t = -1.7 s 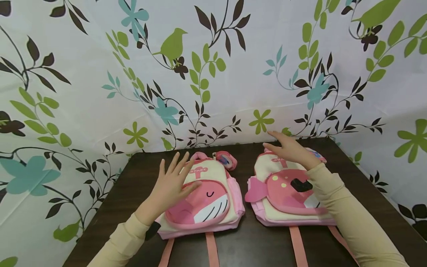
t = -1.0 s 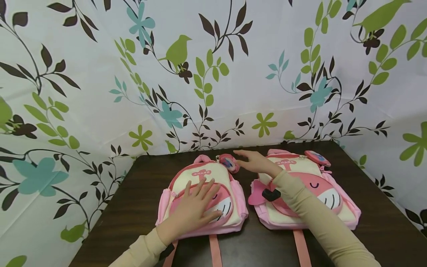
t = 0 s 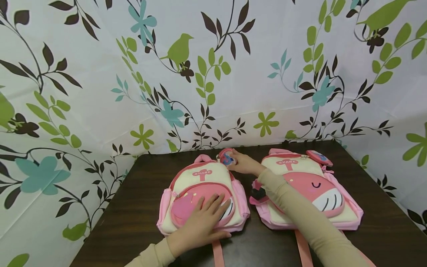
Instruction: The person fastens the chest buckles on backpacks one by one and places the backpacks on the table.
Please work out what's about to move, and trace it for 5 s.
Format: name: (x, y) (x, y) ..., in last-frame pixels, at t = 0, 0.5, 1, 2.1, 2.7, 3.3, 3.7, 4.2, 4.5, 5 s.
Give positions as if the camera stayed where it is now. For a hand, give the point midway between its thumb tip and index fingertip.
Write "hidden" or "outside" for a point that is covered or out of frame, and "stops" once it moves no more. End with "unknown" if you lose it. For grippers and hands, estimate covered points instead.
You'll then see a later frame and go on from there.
pink whale backpack: (204, 197) (204, 197) (204, 197) (206, 197) (212, 190) (224, 184) (227, 186) (220, 188) (211, 191) (204, 193)
left hand: (230, 221) (229, 224) (228, 224) (228, 221) (227, 212) (226, 200) (220, 194) (210, 194) (200, 192) (189, 187)
right hand: (226, 161) (222, 163) (221, 168) (220, 170) (222, 155) (220, 142) (216, 135) (211, 137) (203, 138) (194, 139)

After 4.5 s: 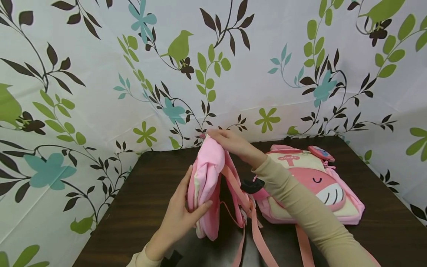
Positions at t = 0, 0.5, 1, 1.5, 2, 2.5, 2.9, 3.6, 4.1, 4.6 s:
pink whale backpack: (210, 185) (203, 188) (200, 188) (198, 187) (195, 187) (196, 187) (194, 187) (199, 186) (203, 186) (212, 188)
left hand: (200, 187) (188, 182) (181, 176) (181, 174) (175, 173) (176, 173) (171, 172) (166, 174) (169, 178) (178, 185)
right hand: (203, 134) (194, 136) (192, 137) (193, 138) (200, 141) (202, 153) (202, 157) (205, 158) (205, 160) (208, 167)

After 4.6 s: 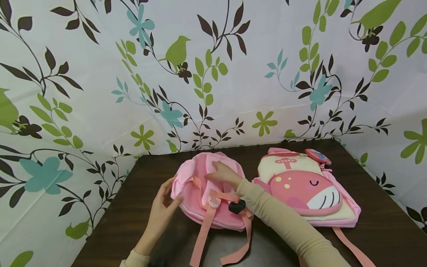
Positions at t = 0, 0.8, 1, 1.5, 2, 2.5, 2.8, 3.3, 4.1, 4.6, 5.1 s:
pink whale backpack: (209, 191) (209, 192) (208, 193) (210, 193) (209, 193) (205, 188) (203, 184) stops
left hand: (176, 188) (172, 202) (171, 201) (193, 193) (204, 205) (200, 199) (198, 193) (197, 191) (207, 194) (216, 191) (220, 191)
right hand: (206, 170) (205, 175) (205, 172) (220, 170) (222, 203) (219, 195) (216, 190) (215, 188) (223, 189) stops

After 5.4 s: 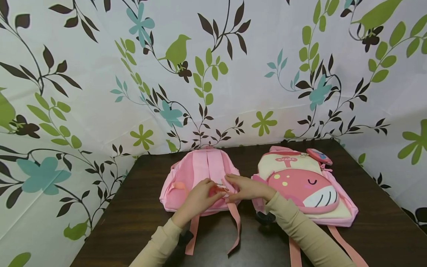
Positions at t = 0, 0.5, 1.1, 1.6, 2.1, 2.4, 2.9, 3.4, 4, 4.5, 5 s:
left hand: (220, 195) (218, 195) (207, 188) (198, 181) (194, 178) (195, 178) (192, 176) (191, 174) (197, 175) (202, 176) (202, 177)
right hand: (224, 190) (224, 193) (224, 192) (215, 189) (208, 195) (207, 194) (209, 190) (213, 178) (213, 175) (213, 178) (212, 179)

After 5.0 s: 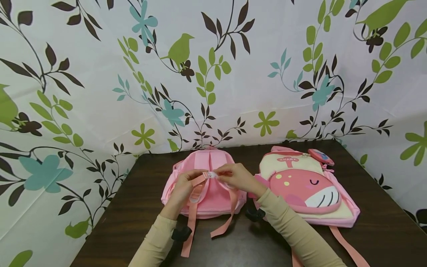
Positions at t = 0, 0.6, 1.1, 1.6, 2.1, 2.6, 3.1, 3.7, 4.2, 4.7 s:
left hand: (203, 176) (195, 173) (203, 177) (205, 179) (206, 180) (206, 180) (206, 181) (207, 181) (207, 181) (202, 186)

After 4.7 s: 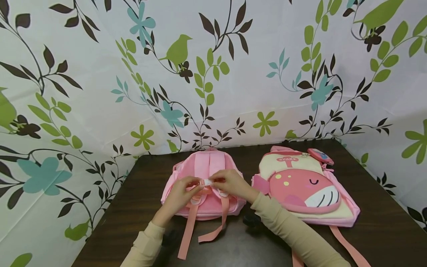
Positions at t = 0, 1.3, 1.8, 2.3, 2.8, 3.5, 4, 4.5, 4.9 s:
left hand: (201, 187) (195, 194) (195, 181) (206, 149) (226, 135) (245, 146) (255, 155) (261, 165) (261, 170)
right hand: (208, 185) (205, 192) (219, 178) (247, 159) (278, 158) (282, 184) (275, 201) (272, 210) (272, 213)

